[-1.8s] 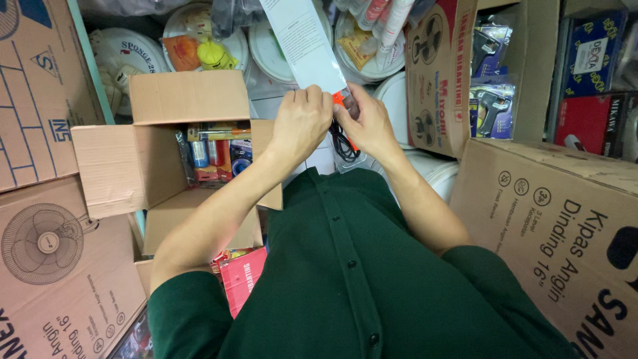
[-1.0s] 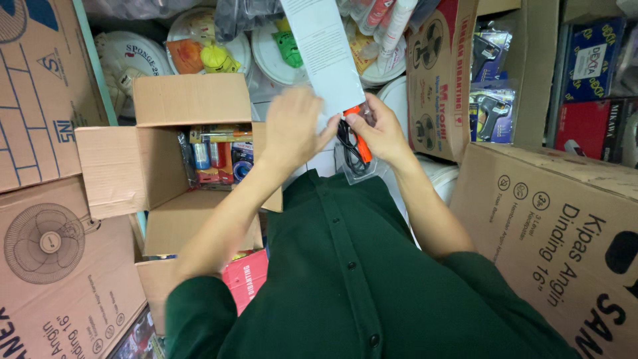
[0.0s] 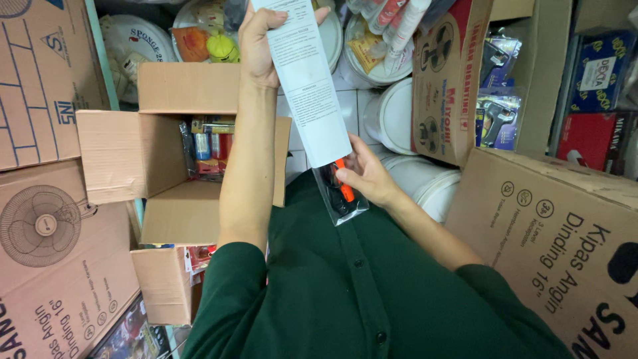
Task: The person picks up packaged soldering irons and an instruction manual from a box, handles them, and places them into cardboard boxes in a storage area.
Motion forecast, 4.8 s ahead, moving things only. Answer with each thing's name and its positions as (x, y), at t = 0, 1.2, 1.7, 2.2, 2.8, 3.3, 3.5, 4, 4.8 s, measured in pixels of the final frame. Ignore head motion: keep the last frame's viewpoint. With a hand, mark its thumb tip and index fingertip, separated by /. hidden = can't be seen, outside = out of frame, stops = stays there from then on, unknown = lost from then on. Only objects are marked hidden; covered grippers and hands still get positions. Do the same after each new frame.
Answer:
soldering iron pack with orange and white card: (314, 100) (298, 107) (299, 107) (308, 97) (335, 83) (363, 92) (364, 94) (363, 99) (214, 70)
right hand: (338, 175)/(335, 136) (345, 182)/(331, 144) (353, 159)/(332, 142) (356, 143)/(337, 130) (398, 92)/(410, 73) (392, 22)/(393, 16) (393, 24)/(393, 21) (394, 33)/(396, 35) (336, 121)/(345, 103)

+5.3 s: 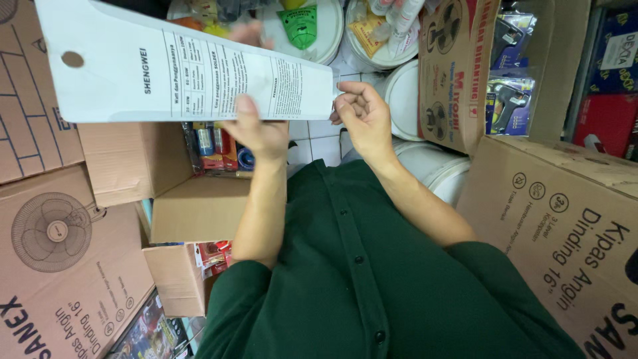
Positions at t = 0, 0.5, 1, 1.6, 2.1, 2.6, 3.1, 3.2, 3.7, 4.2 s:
soldering iron pack with orange and white card: (224, 80) (224, 70) (236, 82) (248, 80) (327, 82) (352, 84) (351, 84) (347, 84) (351, 95) (354, 101)
left hand: (245, 95)/(208, 40) (197, 71)/(40, 43) (192, 65)/(86, 54) (220, 70)/(123, 20) (242, 95)/(269, 81) (283, 114)/(292, 102) (283, 120)/(284, 106) (277, 117)/(280, 104) (292, 131)/(291, 113) (302, 144)/(312, 127)
right hand: (341, 101)/(340, 88) (343, 108)/(339, 94) (349, 106)/(344, 92) (351, 104)/(347, 88) (418, 72)/(415, 57) (445, 61)/(440, 47) (445, 53)/(437, 42) (441, 53)/(433, 44) (440, 53)/(435, 42) (433, 53)/(429, 41)

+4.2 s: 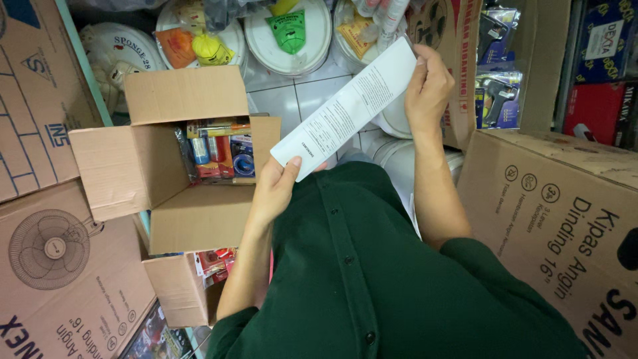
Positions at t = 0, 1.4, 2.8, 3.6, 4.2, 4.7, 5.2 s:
soldering iron pack with orange and white card: (347, 111) (316, 123) (338, 97) (345, 127) (343, 128) (352, 115) (377, 63)
left hand: (299, 157)/(307, 138) (340, 126)/(281, 80) (309, 44)/(323, 28) (334, 73)/(350, 53) (323, 62)/(354, 55) (318, 61)/(359, 63) (307, 116)/(317, 95)
right hand: (422, 59)/(418, 48) (347, 128)/(340, 123) (341, 116)/(350, 74) (357, 84)/(355, 58) (353, 69)/(356, 47) (370, 32)/(369, 29) unknown

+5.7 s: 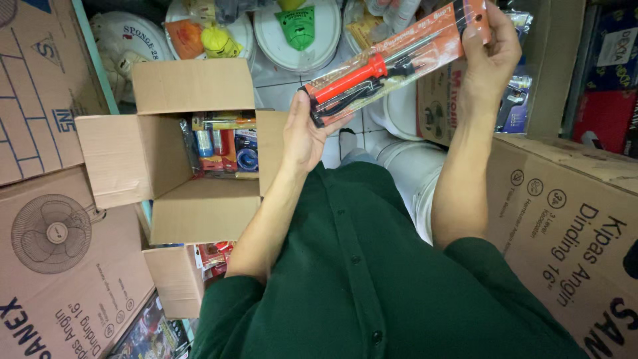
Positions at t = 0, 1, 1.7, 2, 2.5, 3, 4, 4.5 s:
soldering iron pack with orange and white card: (397, 60) (389, 42) (386, 16) (385, 6) outside outside outside outside
left hand: (304, 95)/(322, 86) (314, 86)/(318, 76) (324, 91)/(325, 79) (330, 88)/(332, 80) (318, 41)/(319, 40) outside outside outside
right hand: (469, 26)/(486, 2) (447, 37)/(440, 16) (404, 23)/(405, 8) (382, 24)/outside outside outside outside outside

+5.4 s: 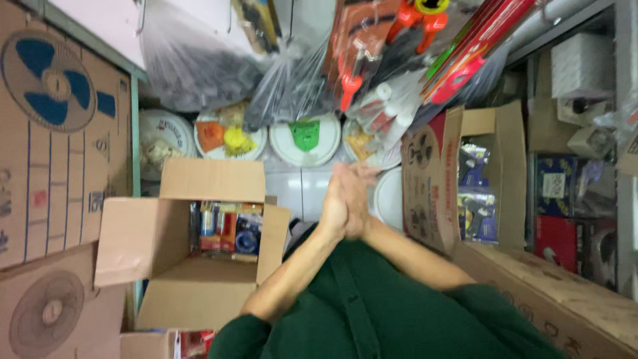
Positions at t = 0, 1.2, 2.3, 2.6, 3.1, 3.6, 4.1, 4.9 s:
yellow Rambo soldering iron pack: (231, 207) (231, 207) (231, 207) (231, 207) (228, 217) (207, 215) (195, 239) (260, 249)
left hand: (338, 176)/(344, 161) (290, 334)/(284, 332) (165, 285)/(154, 278) (179, 260)/(171, 255) (177, 257)/(173, 251) (188, 259)/(184, 254) (158, 283)/(157, 268) (229, 313)/(231, 281)
right hand: (354, 184)/(348, 167) (311, 283)/(307, 278) (183, 252)/(187, 237) (195, 246)/(201, 220) (213, 229)/(217, 213) (195, 226)/(198, 221) (172, 277)/(169, 270) (219, 266)/(215, 227)

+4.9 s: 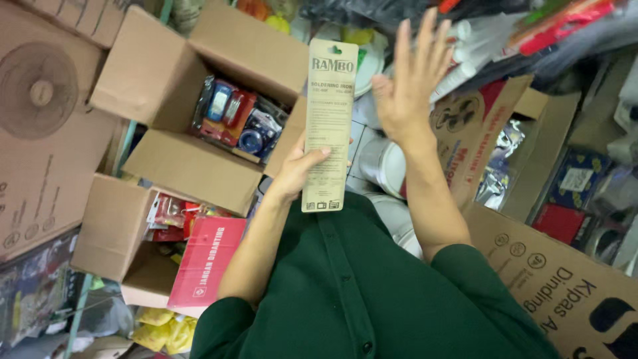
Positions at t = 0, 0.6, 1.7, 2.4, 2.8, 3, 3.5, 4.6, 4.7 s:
yellow Rambo soldering iron pack: (328, 125) (394, 105) (414, 103) (405, 110) (382, 145) (383, 157) (368, 150) (363, 155) (363, 155)
left hand: (326, 149)/(329, 124) (384, 130)/(384, 108) (359, 135)/(360, 127) (361, 128)/(361, 117) (453, 188)/(455, 120) (444, 165)/(444, 134) (420, 125)/(407, 117) (405, 111)/(411, 98) (406, 111)/(413, 99)
right hand: (364, 82)/(392, 30) (434, 106)/(428, 81) (504, 94)/(539, 78) (511, 92)/(520, 78) (409, 122)/(409, 107) (385, 131)/(376, 125) (461, 129)/(453, 118) (428, 116)/(443, 96) (429, 116)/(442, 97)

